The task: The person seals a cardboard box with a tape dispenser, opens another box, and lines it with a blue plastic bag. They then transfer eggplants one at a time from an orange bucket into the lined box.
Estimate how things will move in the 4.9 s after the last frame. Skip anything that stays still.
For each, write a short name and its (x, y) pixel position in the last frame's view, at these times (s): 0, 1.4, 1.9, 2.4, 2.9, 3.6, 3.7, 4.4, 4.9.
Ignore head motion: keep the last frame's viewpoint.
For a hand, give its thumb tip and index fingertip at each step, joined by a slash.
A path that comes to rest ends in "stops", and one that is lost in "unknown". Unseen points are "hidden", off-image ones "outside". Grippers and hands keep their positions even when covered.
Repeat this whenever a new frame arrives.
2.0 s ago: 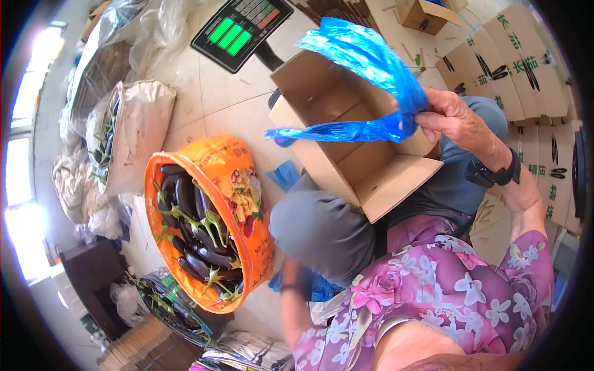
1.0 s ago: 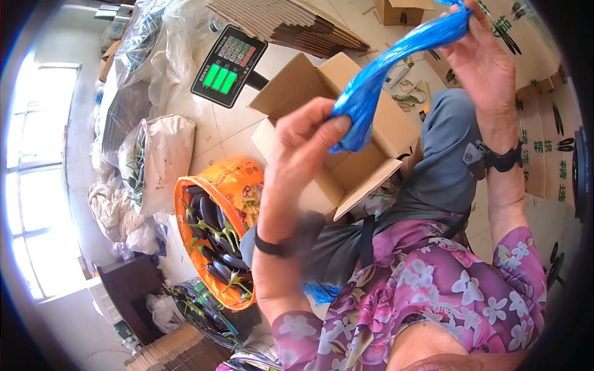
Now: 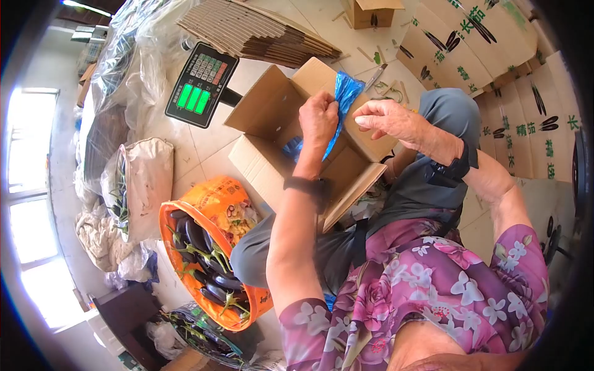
blue plastic bag: (342, 107) (268, 168) (316, 164) (316, 170) (300, 137) (323, 145) (322, 150) (310, 151) (280, 128)
left hand: (335, 99)/(325, 100) (210, 141)/(209, 127) (259, 134)/(277, 109) (286, 143)/(285, 138) (173, 198)/(176, 189) (184, 204)/(186, 201) (181, 201)/(184, 198) (180, 214)/(184, 213) (177, 187)/(178, 188)
right hand: (356, 123)/(352, 122) (404, 215)/(404, 206) (300, 140)/(289, 131) (309, 140)/(294, 135) (421, 45)/(401, 40) (436, 34)/(434, 31) (414, 20)/(411, 7) (294, 38)/(290, 42) (294, 4)/(289, 10)

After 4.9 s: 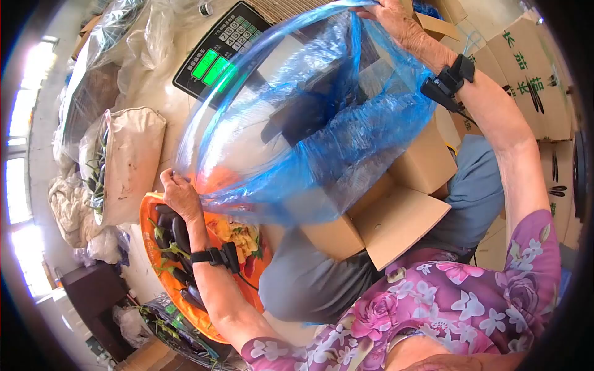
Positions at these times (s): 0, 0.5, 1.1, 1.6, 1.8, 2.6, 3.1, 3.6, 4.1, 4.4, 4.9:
blue plastic bag: (311, 125) (342, 150) (333, 148) (310, 134) (315, 134) (335, 160) (320, 145) (338, 156) (334, 151) (337, 153) (340, 163)
left hand: (172, 171)/(172, 172) (244, 185)/(239, 185) (222, 195)/(224, 189) (229, 220)/(225, 206) (305, 256)/(291, 221) (393, 248)/(396, 243) (373, 224)/(374, 213) (270, 233)/(267, 210) (269, 211)/(266, 188) (293, 188)/(283, 180) (286, 190)/(283, 176)
right hand: (364, 0)/(355, 4) (388, 63)/(388, 61) (453, 48)/(450, 51) (376, 135)/(367, 133) (385, 148)/(385, 143) (433, 217)/(431, 213) (402, 208)/(399, 204) (421, 159)/(420, 146) (384, 142)/(388, 105) (385, 156)/(388, 123) (405, 133)/(410, 114)

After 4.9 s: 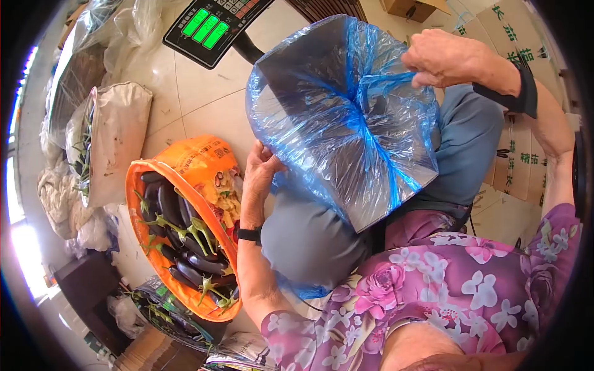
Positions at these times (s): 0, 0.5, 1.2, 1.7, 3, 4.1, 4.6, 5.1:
blue plastic bag: (343, 121) (342, 118) (341, 109) (332, 106) hidden (333, 113) (313, 122) (312, 116)
orange bucket: (188, 225) (188, 225) (188, 225) (188, 225) (188, 225) (188, 225) (185, 249) (189, 246)
left hand: (283, 153)/(279, 138) (264, 146)/(263, 142) (262, 92)/(259, 84) (227, 86)/(218, 69) unknown
right hand: (415, 92)/(420, 73) (328, 144)/(320, 139) (415, 81)/(399, 79) (399, 128)/(387, 123) unknown

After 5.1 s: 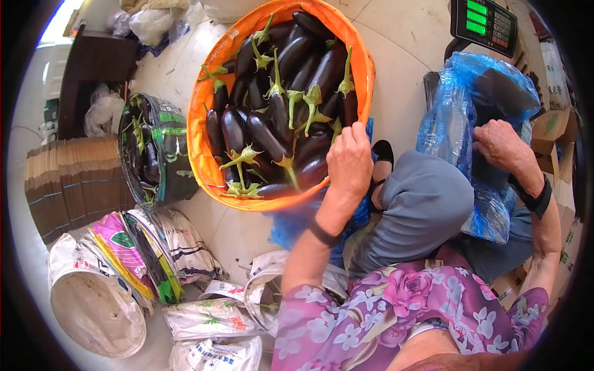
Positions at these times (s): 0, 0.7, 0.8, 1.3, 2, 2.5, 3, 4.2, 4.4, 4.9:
orange bucket: (278, 106) (281, 106) (281, 106) (281, 106) (289, 113) (279, 139) (266, 166) (272, 170) stops
dark purple eggplant: (234, 133) (234, 133) (234, 133) (234, 133) (234, 133) (234, 133) (234, 133) (234, 133) (234, 133) (249, 124)
left hand: (365, 140)/(357, 126) (254, 149)/(249, 144) (260, 154)/(253, 144) (379, 158)/(371, 132) (356, 148)/(350, 143) (257, 227)/(256, 226) (223, 234)/(215, 223) (344, 118)/(332, 116) (272, 127)/(264, 114) (247, 137)/(238, 116)
right hand: (478, 144)/(484, 143) (473, 140)/(470, 127) (473, 143)/(469, 130) (440, 103)/(438, 93) (454, 128)/(455, 118) (462, 155)/(456, 143) (460, 156)/(454, 146) (474, 160)/(474, 152) (491, 154)/(491, 147) (530, 148)/(529, 140)

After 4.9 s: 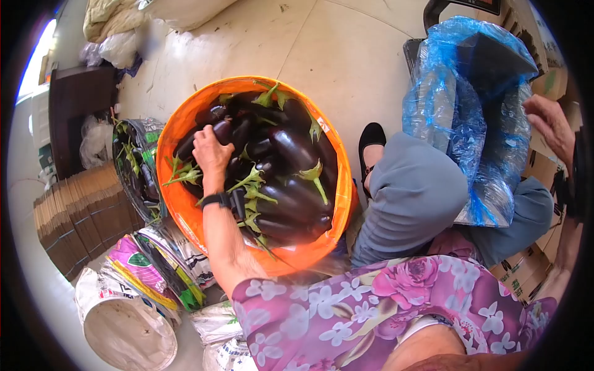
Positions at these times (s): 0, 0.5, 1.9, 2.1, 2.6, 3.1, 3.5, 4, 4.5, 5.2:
dark purple eggplant: (219, 134) (567, 109) hidden hidden hidden hidden hidden hidden hidden hidden
dark purple eggplant: (294, 149) hidden (340, 129) (555, 128) (475, 91) hidden hidden hidden hidden hidden
long dark purple eggplant: (327, 160) (327, 160) (327, 160) (327, 160) (327, 160) (327, 160) (327, 160) (301, 157) (523, 115) (481, 132)
left hand: (225, 145)/(211, 126) (428, 55)/outside (311, 145)/(300, 119) (479, 130)/(452, 52) (332, 153)/(332, 135) (314, 210)/(312, 198) (321, 150)/(301, 136) (292, 150)/(259, 134) (495, 52)/(464, 29) (366, 107)/(367, 98)
right hand: (535, 116)/(533, 106) (496, 139)/(470, 50) (485, 107)/(473, 96) (528, 96)/(493, 54) (463, 94)/(480, 78) (462, 95)/(468, 83) (470, 109)/(466, 101) (489, 99)/(477, 83) (509, 137)/(493, 70) (475, 119)/(482, 103)

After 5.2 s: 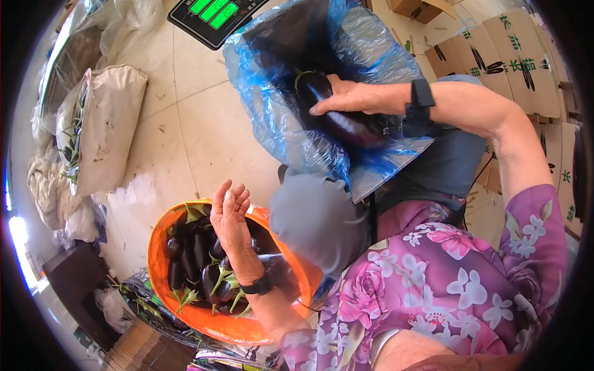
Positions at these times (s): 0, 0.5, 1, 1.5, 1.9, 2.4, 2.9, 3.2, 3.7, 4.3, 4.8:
dark purple eggplant: hidden hidden hidden hidden hidden hidden (322, 97) (343, 91) (370, 70) (365, 77) (353, 79)
long dark purple eggplant: (339, 111) (342, 113) (346, 115) (433, 132) (291, 40) (309, 94) (301, 75) (290, 93) (287, 120) (284, 115) (290, 122)
left hand: (227, 193)/(228, 182) (213, 239)/(211, 228) (232, 248)/(223, 238) (347, 135)/(363, 64) (320, 77)/(304, 69) (295, 105)/(302, 122) (281, 79)/(295, 94) (286, 94)/(279, 103) (307, 122)/(268, 116) (302, 127)/(260, 112) (327, 153)/(321, 151)
right hand: (315, 114)/(327, 81) (311, 131)/(321, 92) (331, 115)/(335, 89) (407, 56)/(376, 83) (296, 102)/(298, 102) (292, 130)/(309, 96) (309, 102)/(308, 108) (359, 81)/(362, 103) (405, 56)/(388, 86) (400, 66)/(378, 95) (382, 72)/(367, 97)

